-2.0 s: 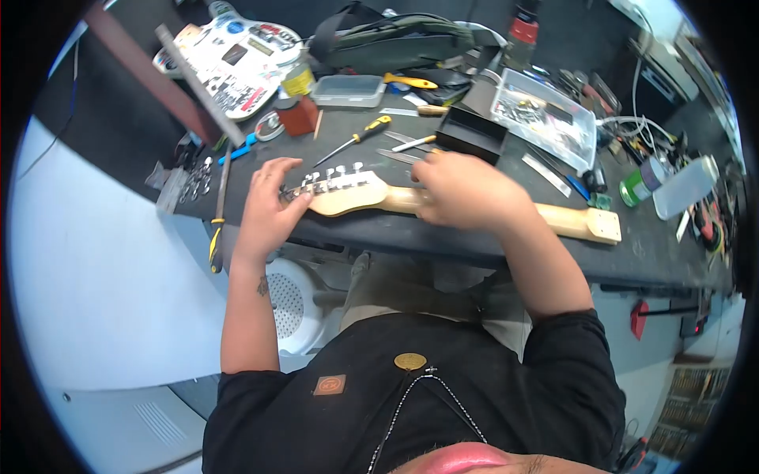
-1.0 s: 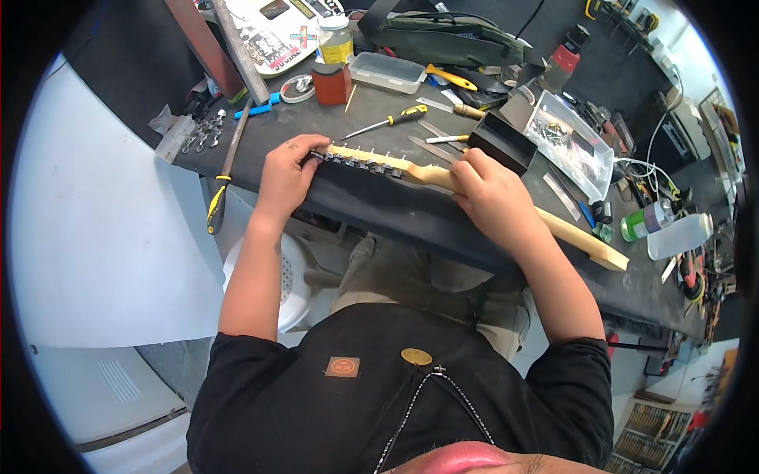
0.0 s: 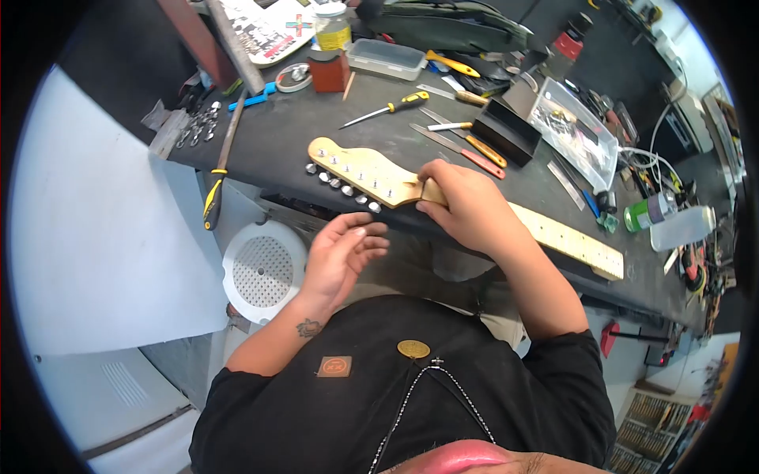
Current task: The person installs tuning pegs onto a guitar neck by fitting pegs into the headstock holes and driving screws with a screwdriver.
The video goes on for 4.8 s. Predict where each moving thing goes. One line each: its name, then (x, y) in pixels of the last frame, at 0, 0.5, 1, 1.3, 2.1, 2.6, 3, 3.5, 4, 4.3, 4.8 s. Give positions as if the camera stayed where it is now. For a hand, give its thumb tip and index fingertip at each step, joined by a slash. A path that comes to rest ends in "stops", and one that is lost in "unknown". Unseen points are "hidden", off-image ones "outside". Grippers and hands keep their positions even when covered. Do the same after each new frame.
small metal tuner bushing: (390, 193) (390, 193) (390, 193) (390, 193) (364, 175) (363, 175) hidden hidden hidden hidden hidden
left hand: (360, 229)/(370, 215) (375, 197)/(383, 184) (385, 198)/(390, 193) (387, 196)/(395, 194) (388, 200)/(398, 196) (387, 198)/(397, 195) (388, 198)/(396, 194) (389, 200)/(393, 192) stops
right hand: (423, 207)/(428, 179) (410, 193)/(418, 176) (389, 179)/(397, 175) (402, 178)/(400, 170) (395, 182)/(411, 181) (385, 180)/(403, 178) (394, 167)/(399, 162) (403, 190)/(400, 183) (409, 195)/(408, 189) (405, 198)/(395, 187) (405, 201)/(401, 187)

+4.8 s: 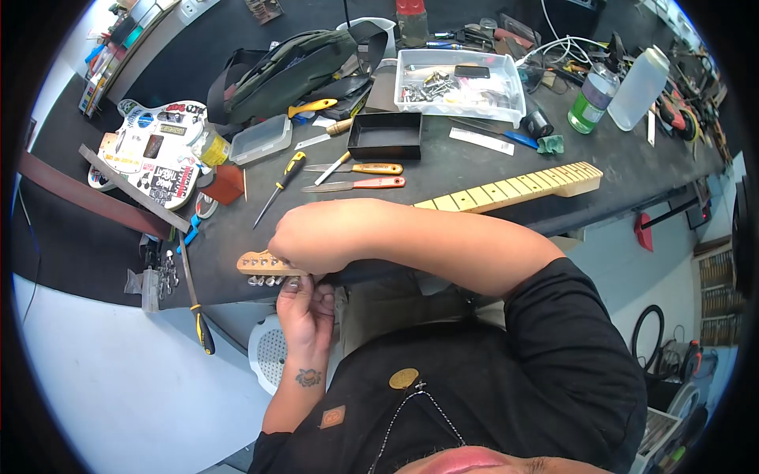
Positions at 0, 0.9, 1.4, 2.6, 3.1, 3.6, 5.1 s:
chrome tuning peg: (293, 282) (297, 275) (300, 288) (276, 291) (273, 290) (261, 285) (261, 275)
small metal tuner bushing: hidden (292, 253) (288, 248) (280, 276) (277, 279) (267, 269) (268, 263)
left hand: (304, 276)/(305, 265) (300, 273)/(309, 266) (300, 290)/(309, 286) (276, 294)/(282, 280) (273, 290)/(280, 274) (263, 283)/(269, 267) (262, 275)/(267, 258)
right hand: (314, 269)/(308, 257) (300, 253)/(292, 249) (298, 244)/(290, 244) (285, 276)/(278, 273) (277, 276)/(272, 273) (273, 277)/(268, 264) (274, 254)/(287, 239)

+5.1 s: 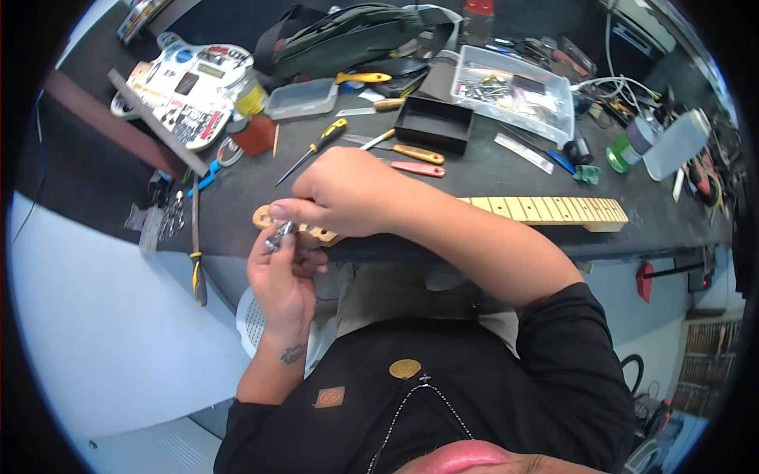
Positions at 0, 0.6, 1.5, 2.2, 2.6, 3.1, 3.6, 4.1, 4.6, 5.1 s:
wooden guitar neck: (457, 210) (457, 210) (457, 210) (457, 210) (457, 210) (453, 185) (458, 187) (438, 172) stops
small metal tuner bushing: (254, 216) (254, 216) (254, 216) (254, 216) (254, 216) (254, 216) (254, 216) (243, 202) hidden hidden
left hand: (283, 235)/(291, 218) (285, 229)/(297, 217) (284, 227)/(295, 211) (296, 255)/(299, 238) (297, 269)/(301, 262) (246, 233)/(251, 211) (254, 208)/(254, 196) (249, 214)/(247, 204) stops
right hand: (301, 216)/(317, 203) (297, 224)/(320, 217) (293, 216)/(313, 214) (491, 56)/(517, 70) (362, 254)/(341, 206) (368, 219)/(337, 188) (348, 221)/(333, 186) (243, 208)/(254, 189) (250, 203)/(253, 190) (245, 203)/(249, 186)

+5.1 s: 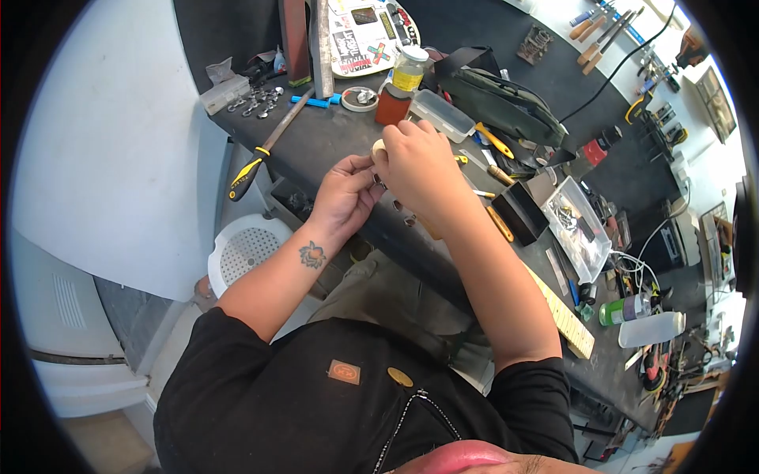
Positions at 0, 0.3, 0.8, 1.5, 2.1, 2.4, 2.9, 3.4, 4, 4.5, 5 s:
wooden guitar neck: (493, 244) (493, 243) (493, 243) (492, 243) (494, 242) (494, 247) (496, 252) (499, 246) (512, 252) (504, 257) (499, 259)
chrome tuning peg: (378, 178) (380, 178) (380, 178) (379, 178) (379, 177) (380, 178) (380, 174) (385, 165) (382, 164) (334, 143) (373, 214)
small metal tuner bushing: hidden hidden hidden (385, 157) (386, 155) (424, 161) (492, 152) (463, 190) (452, 270) (441, 262) (439, 272)
left hand: (373, 166)/(376, 158) (373, 166)/(376, 157) (373, 165)/(377, 159) (373, 165)/(377, 158) (373, 164)/(378, 157) (374, 166)/(377, 159) (373, 164)/(375, 154) (379, 154)/(382, 145) (378, 151)/(378, 137) (331, 150)/(336, 135) (367, 217)/(381, 203)
right hand: (385, 158)/(396, 148) (390, 155)/(399, 147) (388, 157)/(397, 151) (385, 162)/(388, 154) (386, 163)/(387, 150) (409, 163)/(410, 148) (498, 155)/(499, 148) (461, 204)/(463, 197) (463, 273)/(455, 263) (451, 262)/(445, 251) (441, 281)/(446, 265)

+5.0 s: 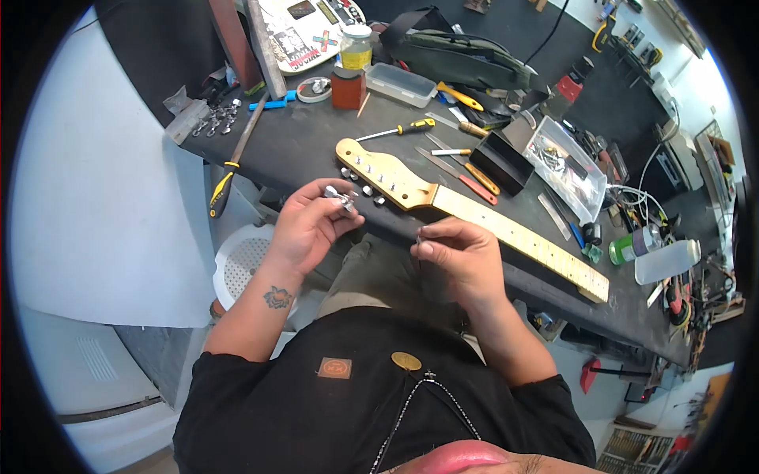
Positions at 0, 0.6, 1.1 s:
chrome tuning peg: (340, 198) (397, 231) (396, 237)
left hand: (335, 202)/(346, 185) (392, 238)/(407, 217) (393, 247)/(408, 226)
right hand: (422, 250)/(424, 233) (435, 249)/(440, 232) (423, 244)/(424, 237)

